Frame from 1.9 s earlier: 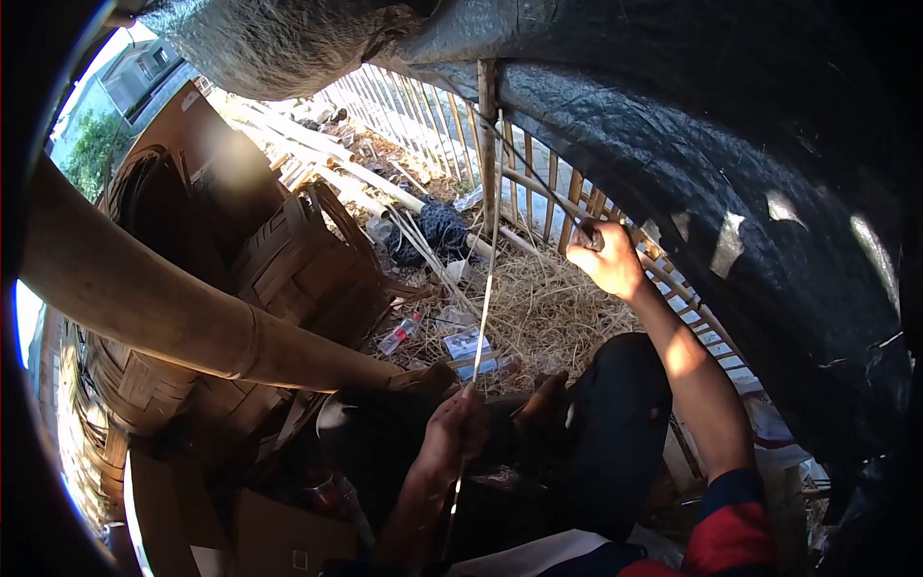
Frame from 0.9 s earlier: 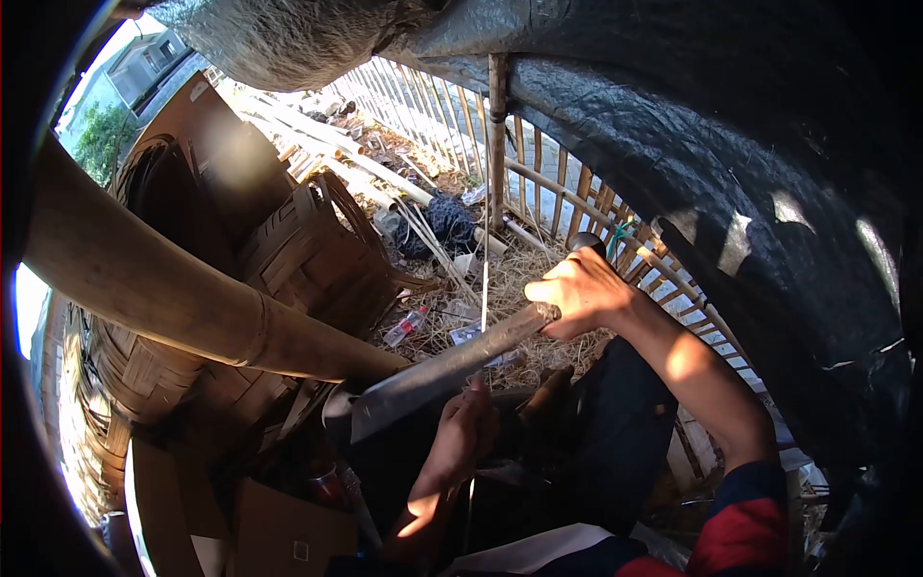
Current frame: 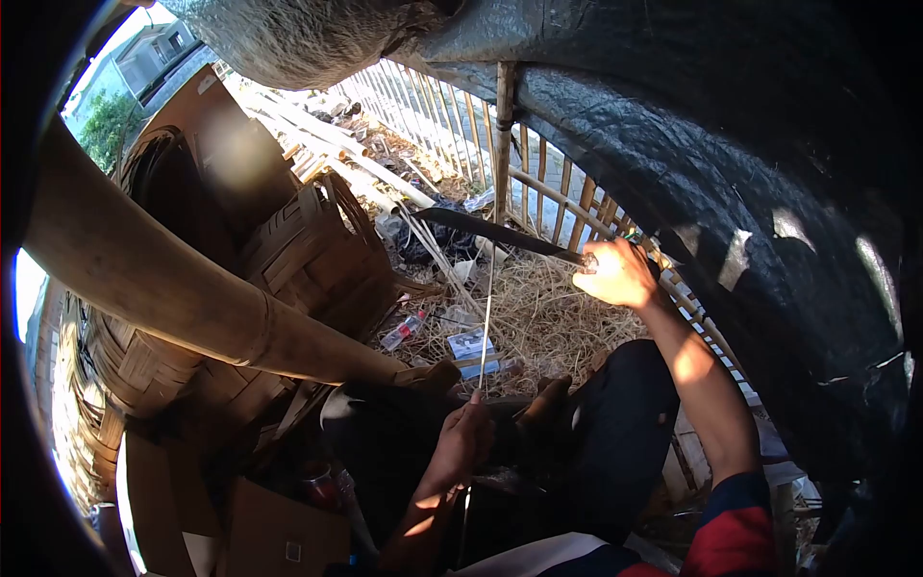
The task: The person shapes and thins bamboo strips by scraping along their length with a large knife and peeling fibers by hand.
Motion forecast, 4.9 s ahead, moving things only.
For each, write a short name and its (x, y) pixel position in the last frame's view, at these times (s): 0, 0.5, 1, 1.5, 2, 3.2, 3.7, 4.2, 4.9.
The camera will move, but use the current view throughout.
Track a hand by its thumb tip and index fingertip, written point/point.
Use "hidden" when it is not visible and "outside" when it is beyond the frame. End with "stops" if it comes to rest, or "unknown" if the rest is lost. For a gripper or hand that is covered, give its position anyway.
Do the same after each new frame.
large machete with curved handle: (529, 242) (505, 222) (515, 218) (496, 233) (494, 250) (487, 260) (517, 161) (481, 162) (436, 250)
thin bamboo strip: (486, 325) (507, 303) (509, 297) (498, 295) (500, 294) (500, 293) (484, 247) (455, 256) (455, 269)
left hand: (475, 393)/(477, 422) (489, 375)/(501, 396) (495, 359)/(506, 381) (485, 351)/(495, 377) (490, 350)/(499, 375) (492, 320)/(502, 348) (469, 290)/(481, 314) (449, 301)/(456, 317) (450, 310)/(448, 329)
right hand: (580, 282)/(585, 256) (553, 278)/(556, 286) (557, 278)/(567, 289) (550, 289)/(558, 301) (546, 299)/(558, 309) (548, 307)/(560, 311) (530, 202)/(536, 215) (490, 217)/(504, 227) (485, 301)/(498, 297)

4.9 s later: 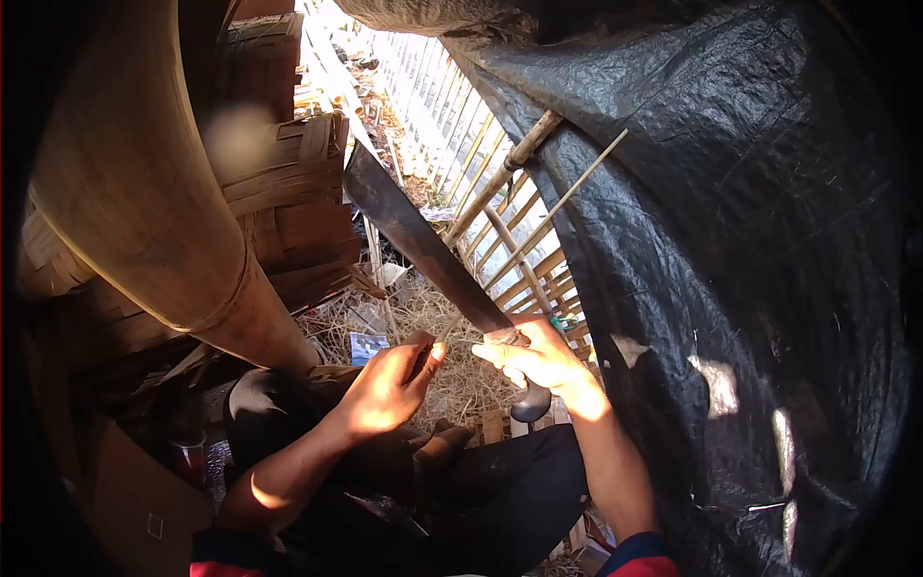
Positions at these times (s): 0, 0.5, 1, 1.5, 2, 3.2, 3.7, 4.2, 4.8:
large machete with curved handle: (448, 277) (442, 296) (527, 256) (499, 265) (522, 257) (489, 264) (543, 247) (559, 240) (526, 232)
thin bamboo strip: (464, 310) (462, 325) (477, 317) (486, 307) (483, 319) (469, 316) (481, 335) (473, 317) (473, 331)
left hand: (444, 352)/(426, 366) (445, 369)/(432, 368) (449, 363)/(448, 373) (444, 357)/(448, 377) (444, 362)/(460, 376) (444, 357)/(453, 375) (456, 387)/(468, 381) (441, 364)/(440, 383) (440, 365)/(432, 397)
right hand: (480, 355)/(491, 354) (475, 368)/(486, 367) (522, 325)/(527, 322) (507, 347)/(518, 350) (517, 334)/(524, 335) (499, 350)/(512, 354) (519, 294)/(516, 298) (570, 283)/(542, 299) (545, 287)/(515, 321)

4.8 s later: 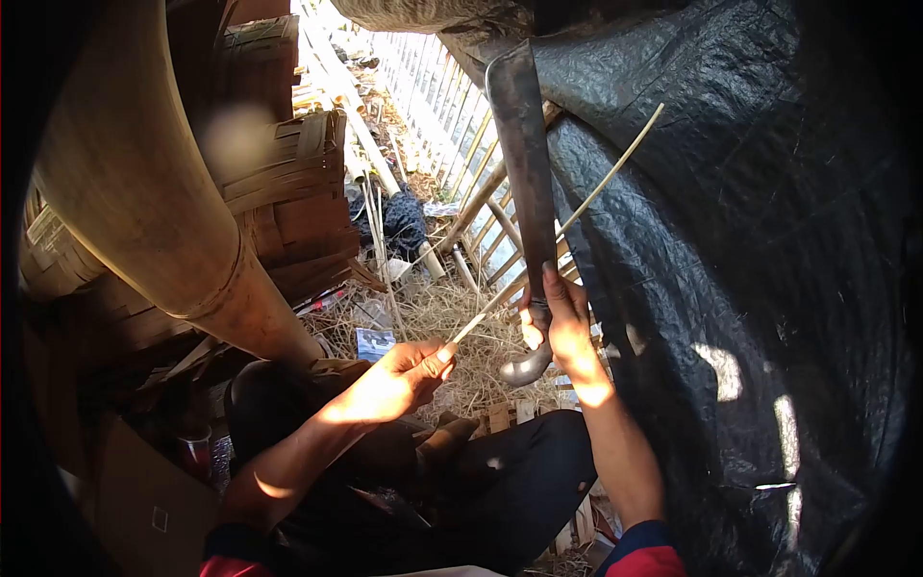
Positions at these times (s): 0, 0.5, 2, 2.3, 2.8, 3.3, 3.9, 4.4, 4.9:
large machete with curved handle: (534, 213) (501, 233) (521, 231) (508, 228) (543, 216) (560, 213) (524, 225) (494, 251) (552, 217)
thin bamboo strip: (483, 313) (478, 312) (481, 308) (484, 304) (504, 311) (513, 306) (501, 299) (499, 300) (498, 306)
left hand: (451, 348)/(444, 381) (449, 347)/(441, 378) (450, 346)/(442, 376) (455, 338)/(445, 370) (481, 360)/(477, 383) (472, 355)/(464, 385) (463, 349)/(459, 379) stops
right hand: (554, 268)/(525, 304) (537, 281)/(519, 318) (544, 273)/(521, 313) (535, 273)/(518, 315) (528, 271)/(527, 287) (583, 257)/(555, 287) (558, 269)/(537, 308) (533, 293)/(519, 329) (568, 259)/(541, 297)

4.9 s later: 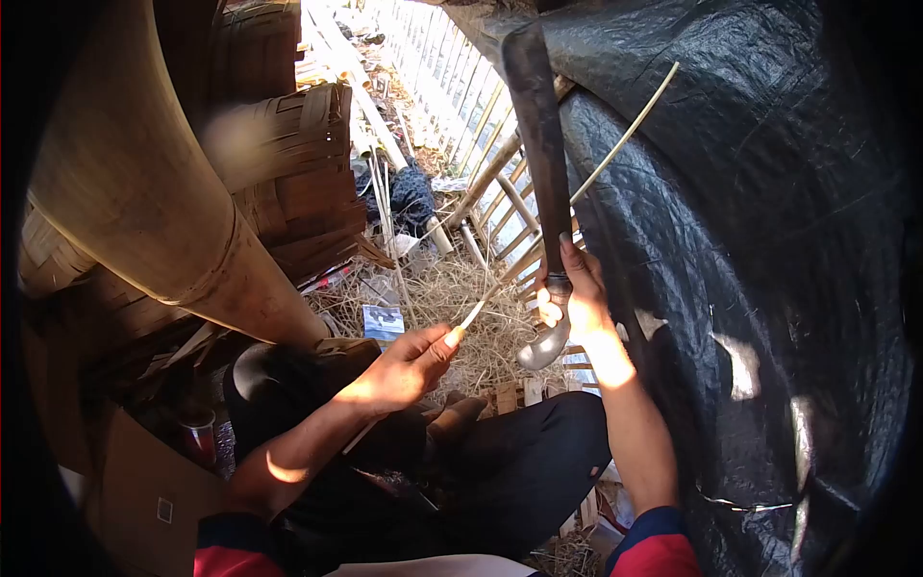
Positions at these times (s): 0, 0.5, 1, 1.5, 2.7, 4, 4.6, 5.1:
large machete with curved handle: (552, 195) (591, 183) (618, 210) (694, 272) (562, 309) (590, 303) (572, 292) (554, 298)
thin bamboo strip: (493, 288) (469, 254) (493, 247) (620, 335) (452, 295) (536, 322) (548, 321) (556, 341)
left hand: (458, 335)/(447, 364) (443, 316)/(441, 345) (471, 342)/(479, 349) (541, 395)/(532, 389) (570, 402)/(554, 415) (533, 334)/(539, 346) (533, 352)/(527, 369) (527, 382)/(525, 382)
right hand: (568, 240)/(540, 279) (579, 247)/(563, 272) (595, 301)/(587, 309) (650, 356)/(635, 339) (603, 355)/(607, 332) (638, 343)/(645, 334) (622, 351)/(628, 331) (608, 346)/(620, 327)

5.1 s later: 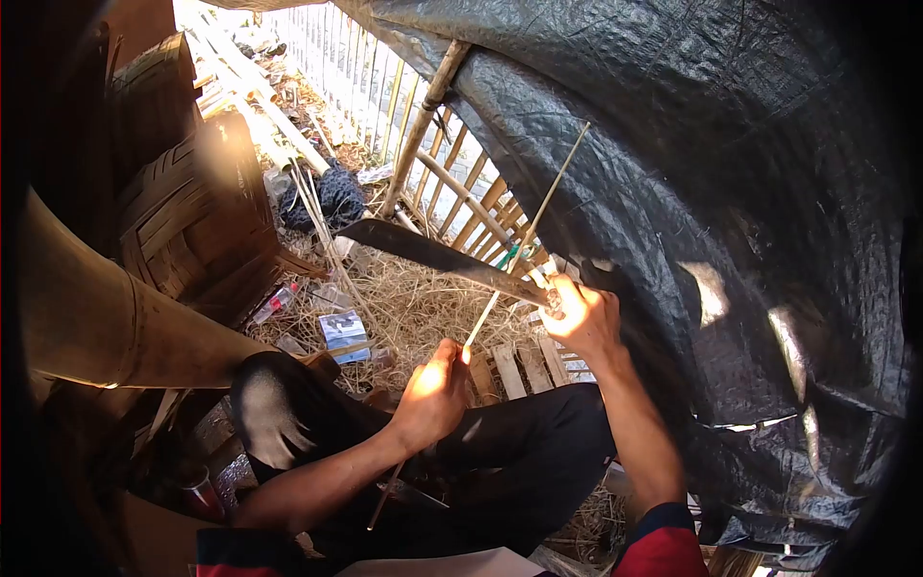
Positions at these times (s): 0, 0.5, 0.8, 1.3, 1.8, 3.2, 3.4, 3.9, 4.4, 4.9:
large machete with curved handle: (476, 270) (473, 292) (553, 232) (512, 268) (489, 317) (547, 247) (485, 335) (499, 303) (515, 252) (491, 299)
thin bamboo strip: (485, 314) (488, 330) (474, 329) (493, 334) (494, 340) (491, 341) (484, 340) stops
left hand: (465, 364)/(463, 364) (473, 363)/(469, 366) (463, 358)/(460, 367) (479, 363)/(477, 375) (481, 370)/(476, 384) (485, 358)/(478, 377) (482, 363)/(478, 377) (473, 371)/(472, 371) (470, 365)/(470, 366) (471, 362)/(468, 366)
right hand: (547, 306)/(553, 283) (540, 314)/(548, 299) (591, 281)/(603, 268) (569, 305)/(580, 296) (552, 322)/(553, 299) (577, 295)/(589, 285) (547, 330)/(559, 318) (556, 320)/(563, 304) (565, 298)/(571, 282) (554, 319)/(558, 300)

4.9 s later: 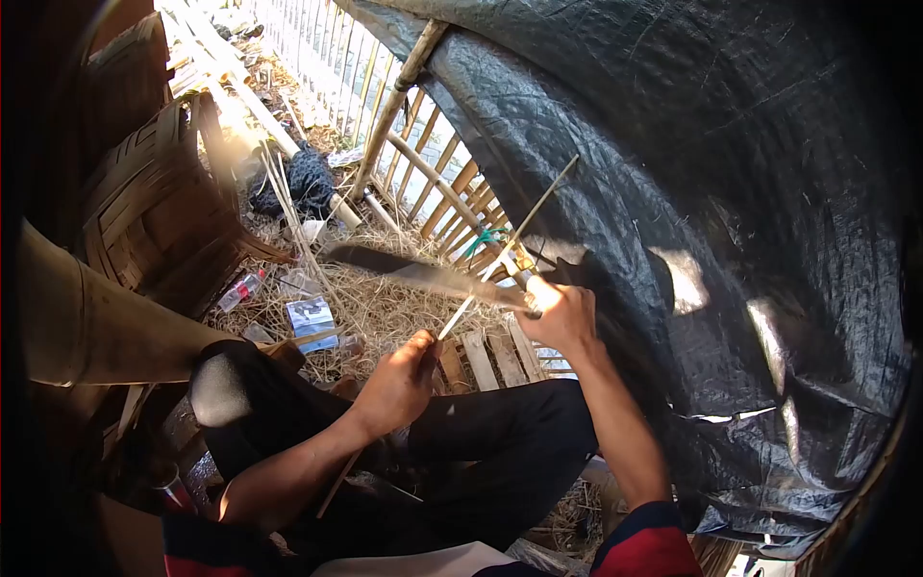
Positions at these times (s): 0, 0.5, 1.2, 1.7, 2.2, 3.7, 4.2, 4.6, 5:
large machete with curved handle: (459, 284) (468, 270) (474, 287) (555, 239) (489, 260) (613, 214) (404, 390) (417, 377) (409, 349)
thin bamboo strip: (448, 326) (449, 329) (452, 332) (445, 345) (435, 344) (401, 358) (436, 349) (439, 355) (421, 361)
left hand: (436, 351)/(433, 355) (433, 358)/(431, 358) (431, 366)/(432, 362) (419, 390)/(424, 390) (374, 448)/(375, 451) (359, 482)/(361, 493) (398, 471)/(401, 485) (400, 471)/(403, 486) (392, 475)/(394, 487)
right hand: (525, 306)/(529, 286) (532, 298)/(543, 286) (538, 306)/(548, 290) (573, 279)/(586, 266) (547, 300)/(553, 271) (593, 289)/(601, 290) (482, 369)/(490, 341) (497, 353)/(505, 335) (493, 349)/(505, 328)

